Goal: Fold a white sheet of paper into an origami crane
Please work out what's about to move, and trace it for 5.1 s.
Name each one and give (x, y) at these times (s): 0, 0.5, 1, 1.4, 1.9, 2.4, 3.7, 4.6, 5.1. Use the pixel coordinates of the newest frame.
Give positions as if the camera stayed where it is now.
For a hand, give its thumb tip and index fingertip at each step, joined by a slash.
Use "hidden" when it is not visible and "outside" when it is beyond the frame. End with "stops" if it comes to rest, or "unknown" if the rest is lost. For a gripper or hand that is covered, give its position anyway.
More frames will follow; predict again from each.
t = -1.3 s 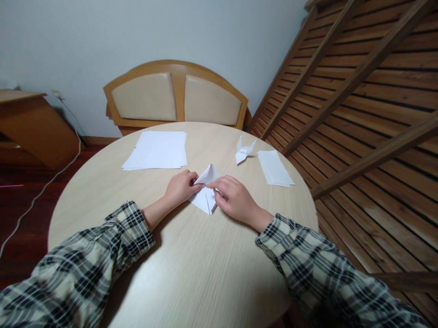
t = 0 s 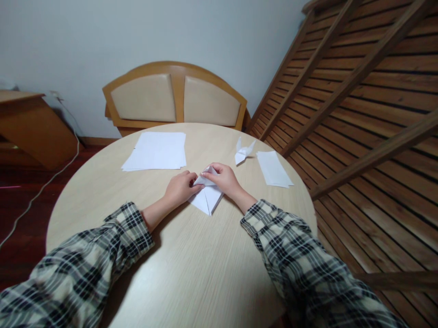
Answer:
right hand: (201, 173)/(207, 177) (201, 171)/(204, 173) (202, 168)/(204, 171) (203, 167)/(204, 170) (204, 165)/(203, 168) (204, 164)/(203, 168) (199, 176)/(205, 177) (201, 176)/(208, 182) (201, 179)/(207, 185)

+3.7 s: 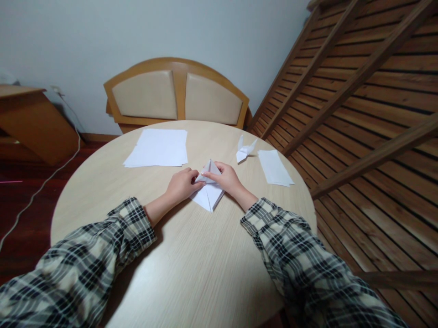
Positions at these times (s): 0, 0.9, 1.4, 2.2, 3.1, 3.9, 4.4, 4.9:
left hand: (202, 182)/(196, 183) (198, 181)/(196, 185) (198, 179)/(195, 185) (194, 183)/(194, 184) (191, 182)/(193, 183) (199, 180)/(196, 183) stops
right hand: (201, 173)/(207, 174) (202, 174)/(209, 180) stops

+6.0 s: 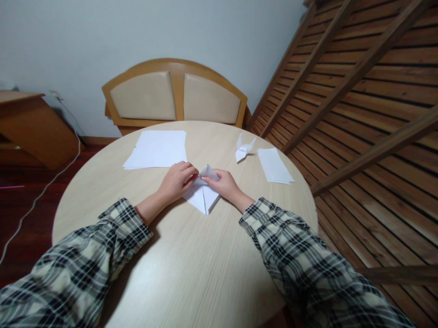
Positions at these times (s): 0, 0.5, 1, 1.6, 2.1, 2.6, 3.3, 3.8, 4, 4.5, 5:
left hand: (196, 175)/(196, 178) (200, 175)/(197, 180) (202, 173)/(201, 176) (202, 168)/(202, 172) (193, 176)/(194, 182) (193, 182)/(195, 182) (196, 182)/(194, 183) (201, 188)/(194, 182) (202, 193)/(195, 182) (205, 198)/(198, 180) (209, 207)/(200, 177)

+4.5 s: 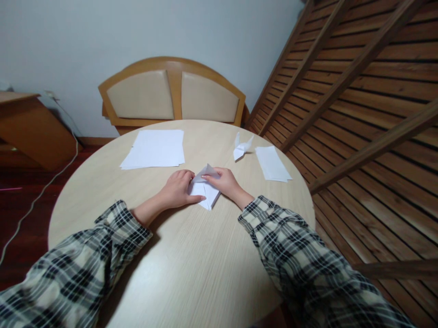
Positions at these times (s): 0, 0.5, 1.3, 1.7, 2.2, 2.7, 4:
partly folded white paper: (206, 187) (206, 186) (203, 189) (201, 184) (199, 182) stops
left hand: (203, 197)/(196, 180) (207, 206)/(198, 177) (202, 180)/(204, 172) (195, 172)/(198, 175) (193, 169)/(196, 172) (193, 178)/(192, 177) (194, 175)/(190, 170)

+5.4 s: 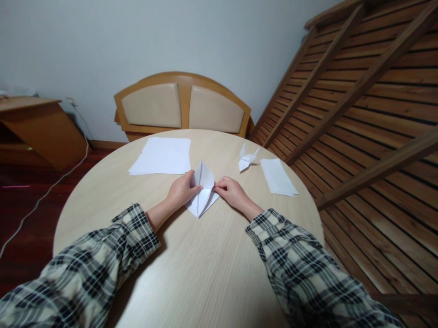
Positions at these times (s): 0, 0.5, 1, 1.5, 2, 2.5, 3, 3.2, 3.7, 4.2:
right hand: (214, 188)/(212, 193) (215, 188)/(209, 188) (216, 188)/(207, 188) (212, 186)/(205, 185) (209, 186)/(210, 189) (206, 190)/(205, 184) (205, 191)/(204, 185) (207, 190)/(203, 187) (211, 188)/(207, 188) (211, 187)/(208, 190)

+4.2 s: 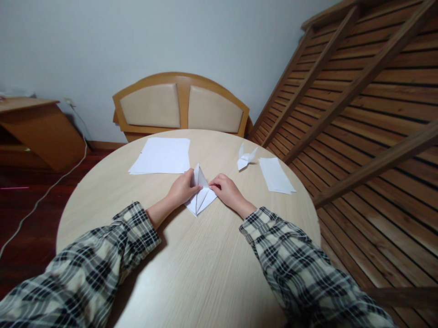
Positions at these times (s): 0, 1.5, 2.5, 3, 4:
partly folded white paper: (201, 191) (200, 191) (201, 190) (201, 191) (203, 201)
left hand: (200, 187)/(195, 180) (200, 187)/(195, 181) (200, 186)/(195, 180) (200, 187)/(195, 180) (205, 190)/(201, 192)
right hand: (210, 186)/(207, 189) (197, 204)/(202, 180) (209, 187)/(211, 181) (209, 186)/(208, 188) (209, 191)/(210, 194)

